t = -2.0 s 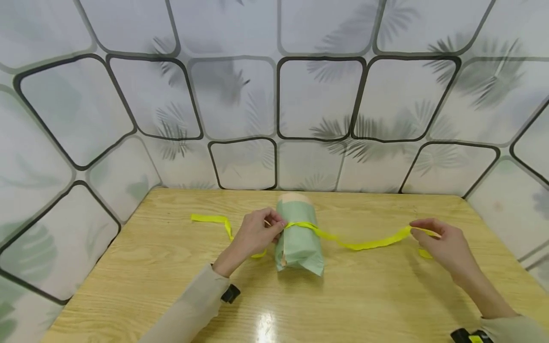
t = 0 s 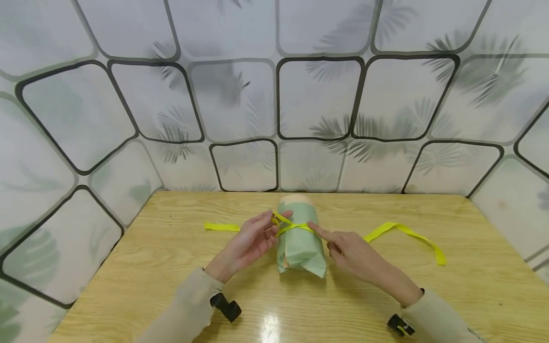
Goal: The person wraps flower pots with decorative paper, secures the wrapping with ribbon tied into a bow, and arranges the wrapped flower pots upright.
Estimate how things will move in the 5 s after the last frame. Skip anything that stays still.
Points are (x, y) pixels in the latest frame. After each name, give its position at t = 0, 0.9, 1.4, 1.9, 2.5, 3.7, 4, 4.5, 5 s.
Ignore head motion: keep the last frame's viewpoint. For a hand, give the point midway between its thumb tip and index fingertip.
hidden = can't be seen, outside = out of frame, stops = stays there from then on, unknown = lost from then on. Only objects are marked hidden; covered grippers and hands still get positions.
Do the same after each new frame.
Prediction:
left hand: (276, 214) (292, 220) (295, 222) (294, 226) (291, 225) (288, 222) (284, 217) (282, 219) (288, 217)
right hand: (320, 234) (373, 216) (412, 221) unknown

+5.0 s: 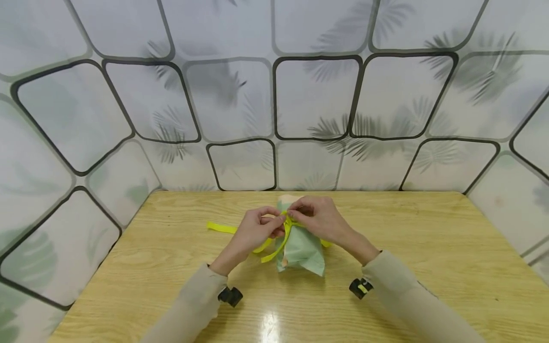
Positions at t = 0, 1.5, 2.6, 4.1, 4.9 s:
right hand: (288, 214) (312, 235) (345, 241) (298, 235) (313, 241)

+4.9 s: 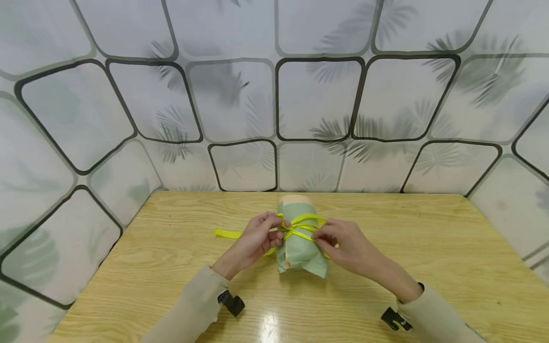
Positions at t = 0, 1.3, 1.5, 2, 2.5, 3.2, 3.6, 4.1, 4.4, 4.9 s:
left hand: (280, 220) (281, 220) (281, 220) (281, 220) (281, 220) (280, 221) (281, 220) (287, 218) (295, 221) (294, 220)
right hand: (314, 242) (345, 244) (348, 244) (357, 242) (365, 243) (375, 241) (378, 240) (335, 234) (306, 237) (302, 222)

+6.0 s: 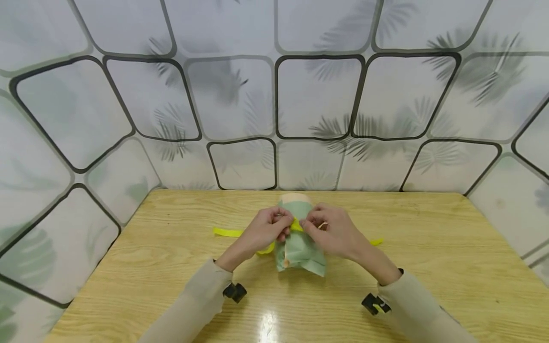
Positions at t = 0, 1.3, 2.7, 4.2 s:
left hand: (293, 220) (284, 219) (281, 215) (263, 226)
right hand: (304, 228) (315, 216) (325, 218) (340, 231)

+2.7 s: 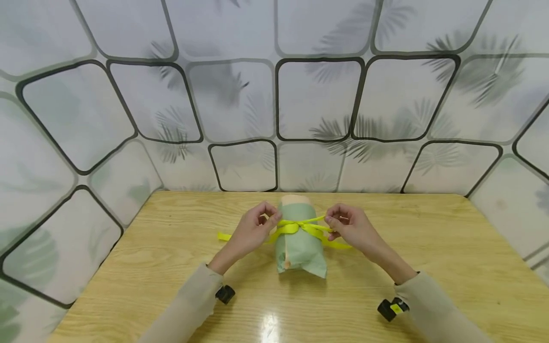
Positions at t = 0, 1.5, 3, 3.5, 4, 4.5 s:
potted plant wrapped in green paper: (299, 236) (299, 236) (299, 236) (300, 236) (301, 234) (303, 224)
left hand: (281, 216) (264, 227) (281, 238) (286, 239) (287, 235) (289, 225)
right hand: (326, 219) (340, 232) (317, 225) (312, 231) (313, 231) (316, 219)

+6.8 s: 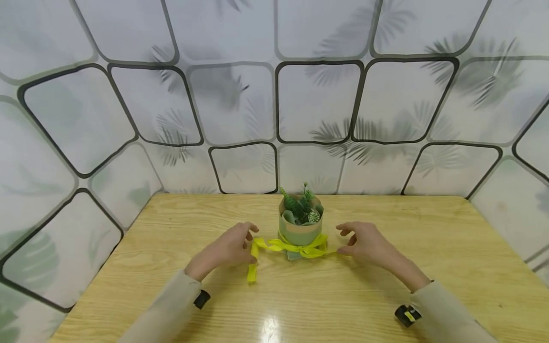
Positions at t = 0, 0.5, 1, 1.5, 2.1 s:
left hand: (260, 244) (247, 241) (247, 245) (282, 232) (268, 249)
right hand: (336, 239) (350, 248) (349, 244) (315, 234) (334, 242)

